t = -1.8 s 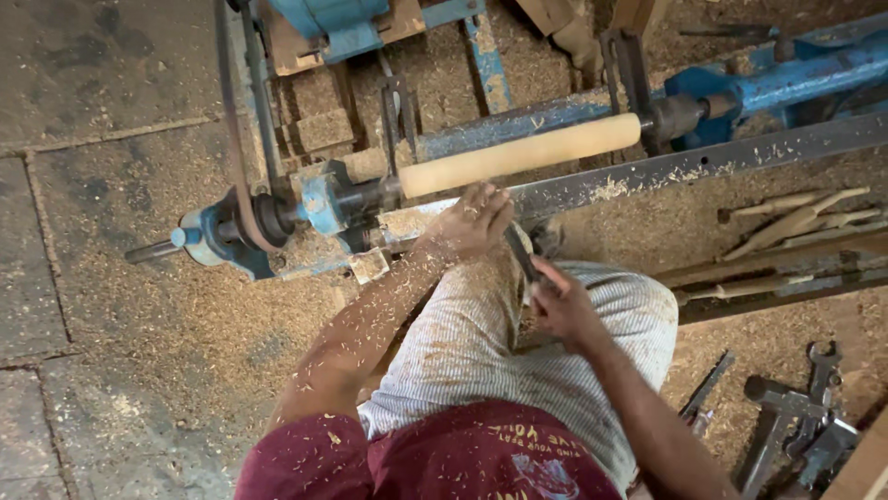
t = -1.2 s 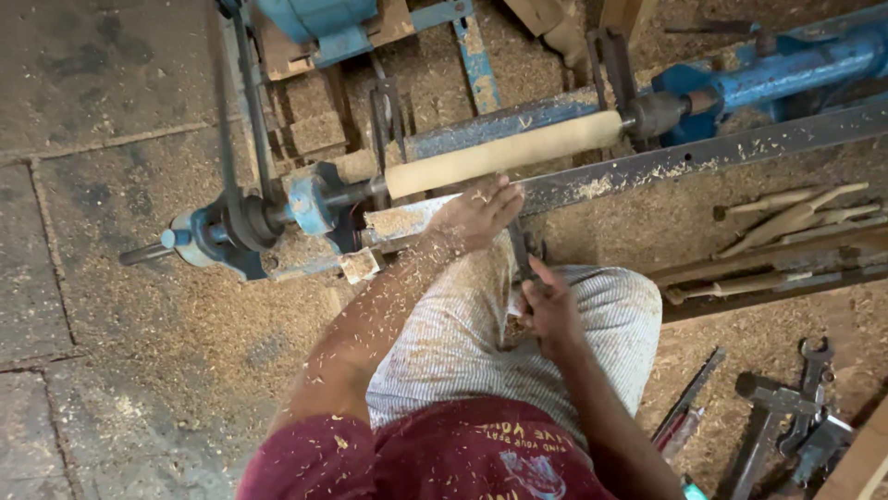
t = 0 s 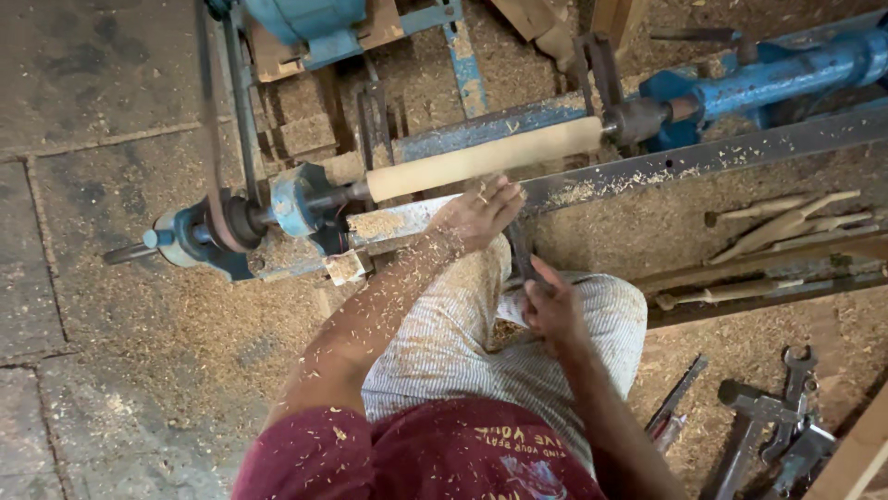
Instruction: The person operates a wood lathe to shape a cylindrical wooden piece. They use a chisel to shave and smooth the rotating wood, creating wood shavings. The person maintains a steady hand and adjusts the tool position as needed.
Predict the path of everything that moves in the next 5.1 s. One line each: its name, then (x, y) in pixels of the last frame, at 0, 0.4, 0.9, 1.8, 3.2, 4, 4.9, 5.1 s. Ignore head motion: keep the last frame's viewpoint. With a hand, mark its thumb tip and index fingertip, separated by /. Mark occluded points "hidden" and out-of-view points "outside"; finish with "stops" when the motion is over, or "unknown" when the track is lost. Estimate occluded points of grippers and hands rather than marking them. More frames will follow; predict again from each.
flat metal chisel: (520, 256) (515, 257) (534, 245) (526, 248) (546, 241) (564, 234) stops
left hand: (497, 222)/(518, 195) (499, 223)/(518, 197) (501, 219)/(508, 198) (508, 211)/(538, 186) (531, 206)/(556, 182) (527, 204)/(537, 181) (543, 205)/(565, 181) (547, 206)/(562, 179)
right hand: (528, 284)/(529, 260) (517, 288)/(522, 261) (551, 276)/(546, 251) (523, 275)/(528, 251) (548, 270)/(549, 246) (585, 260)/(577, 237) (567, 268)/(567, 244) (575, 270)/(572, 245)

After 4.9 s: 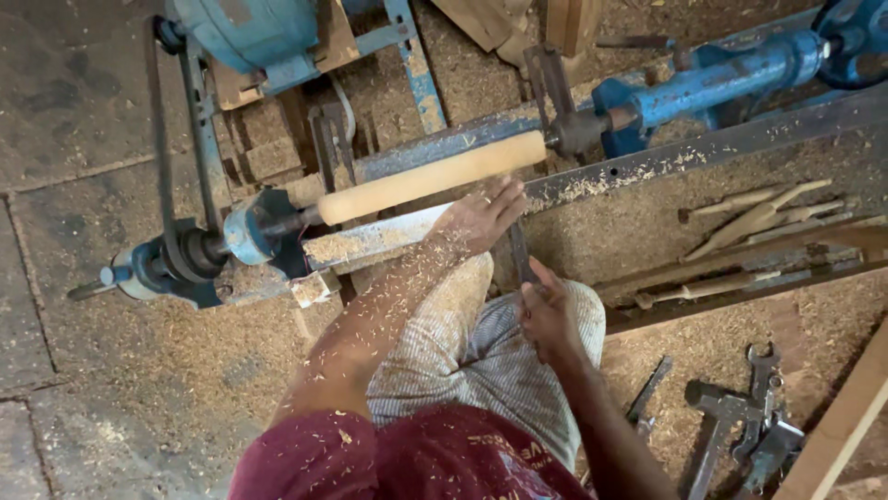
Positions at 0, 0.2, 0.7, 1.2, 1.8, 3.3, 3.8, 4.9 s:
flat metal chisel: (520, 256) (526, 254) (536, 253) (533, 248) (526, 251) (551, 244) (567, 240) (555, 247)
left hand: (500, 221)/(520, 196) (502, 222)/(515, 195) (511, 214)/(518, 192) (515, 216)/(536, 189) (499, 216)/(513, 189) (533, 213)/(552, 184) (542, 208)/(542, 186) (533, 211)/(544, 184)
right hand: (524, 285)/(526, 259) (532, 286)/(531, 260) (557, 282)/(550, 259) (535, 281)/(538, 256) (534, 280)/(534, 254) (554, 274)/(555, 249) (586, 269)/(578, 247) (562, 277)/(560, 251)

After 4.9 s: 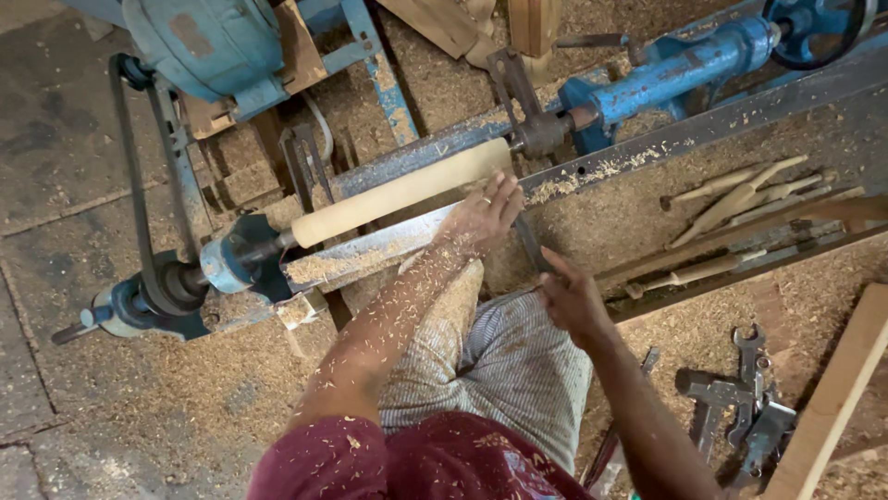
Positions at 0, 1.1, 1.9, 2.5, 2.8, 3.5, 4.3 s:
flat metal chisel: (531, 249) (511, 252) (518, 249) (512, 254) (522, 249) (524, 247) (529, 244)
left hand: (507, 214)/(514, 187) (491, 218)/(505, 188) (491, 220)/(492, 197) (490, 219)/(507, 193) stops
right hand: (541, 278)/(537, 252) (513, 280)/(514, 255) (536, 279)/(527, 255) (518, 284)/(519, 260) (537, 277)/(532, 252) (532, 280)/(532, 255) (545, 276)/(538, 247)

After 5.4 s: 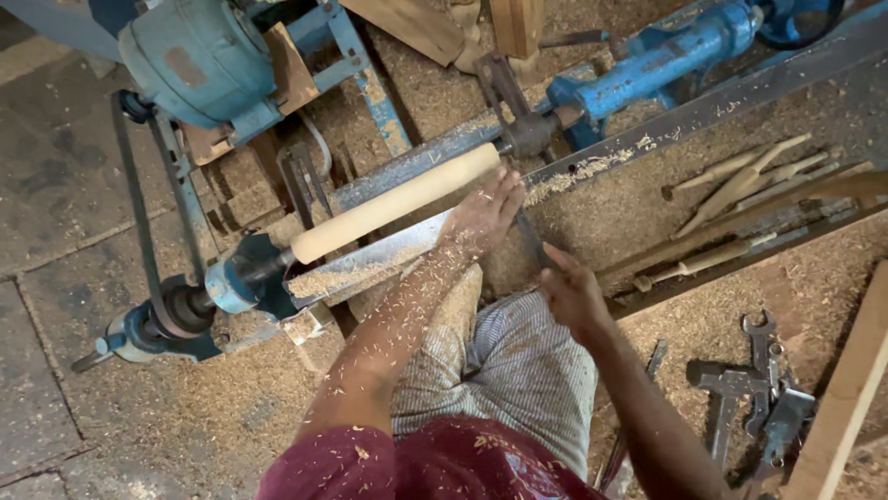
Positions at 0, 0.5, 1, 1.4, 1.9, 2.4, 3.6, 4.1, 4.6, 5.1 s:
flat metal chisel: (533, 243) (543, 237) (533, 241) (532, 244) (545, 234) (529, 247) (511, 253) stops
left hand: (505, 215)/(518, 184) (511, 212)/(511, 186) (505, 209)/(516, 182) (509, 216)/(517, 189) (506, 212)/(507, 189) (498, 204)/(514, 188) (488, 220)/(493, 193) (483, 224)/(490, 198) (484, 221)/(486, 197) (489, 220)/(500, 196)
right hand: (545, 276)/(541, 250) (568, 264)/(555, 245) (545, 271)/(542, 248) (547, 275)/(542, 243) (566, 262)/(554, 242) (541, 277)/(538, 252) (519, 281)/(518, 256) (525, 282)/(524, 252) (532, 278)/(526, 255) (517, 281)/(515, 255)

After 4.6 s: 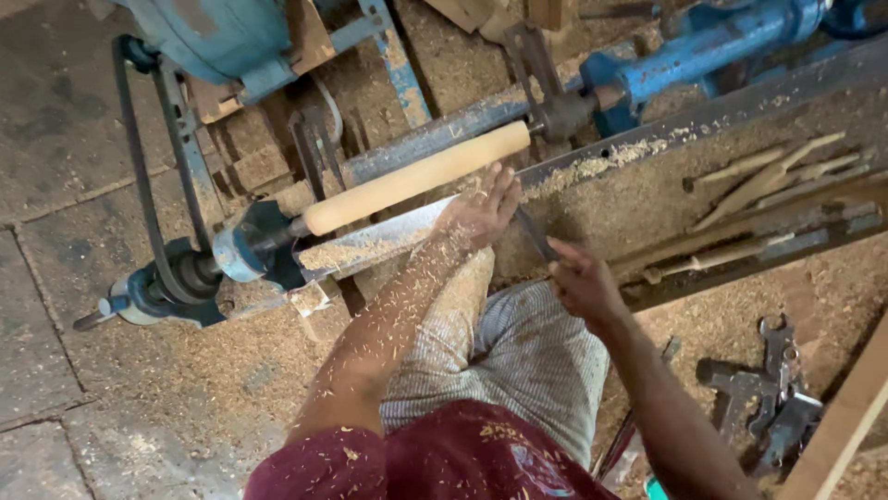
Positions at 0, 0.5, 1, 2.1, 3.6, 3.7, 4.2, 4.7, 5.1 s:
flat metal chisel: (537, 239) (533, 245) (531, 246) (520, 248) (534, 245) (532, 247) (544, 243) stops
left hand: (508, 208)/(513, 184) (513, 207)/(527, 183) (505, 218)/(520, 193) (493, 212)/(513, 190) (516, 216)/(535, 189) (522, 209)/(540, 185) (521, 211)/(533, 184) (523, 212)/(536, 187) (527, 205)/(538, 180)
right hand: (553, 270)/(548, 246) (538, 272)/(537, 246) (542, 280)/(541, 253) (525, 274)/(524, 249) (538, 272)/(540, 245) (532, 270)/(539, 244) (549, 266)/(548, 237) (560, 267)/(560, 241) (551, 268)/(554, 241)

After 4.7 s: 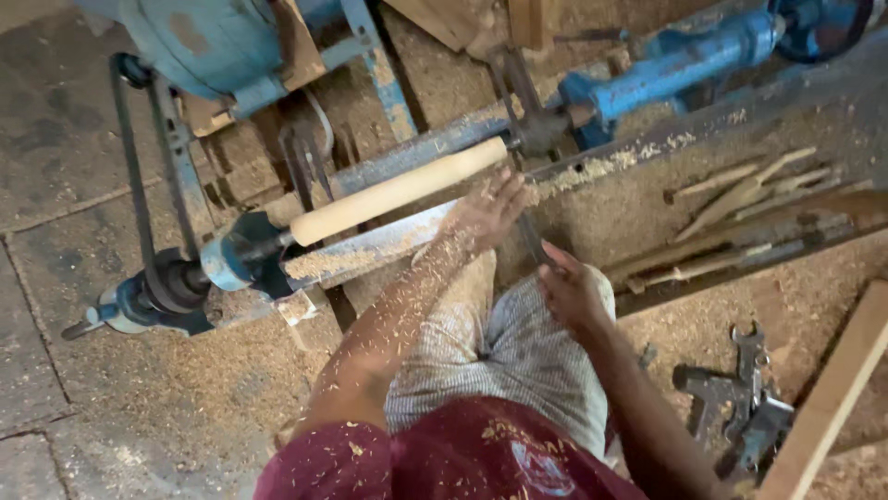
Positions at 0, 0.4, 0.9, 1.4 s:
right hand: (542, 273)/(542, 247) (533, 274)/(535, 248) (563, 260)/(553, 234) (545, 267)/(545, 242)

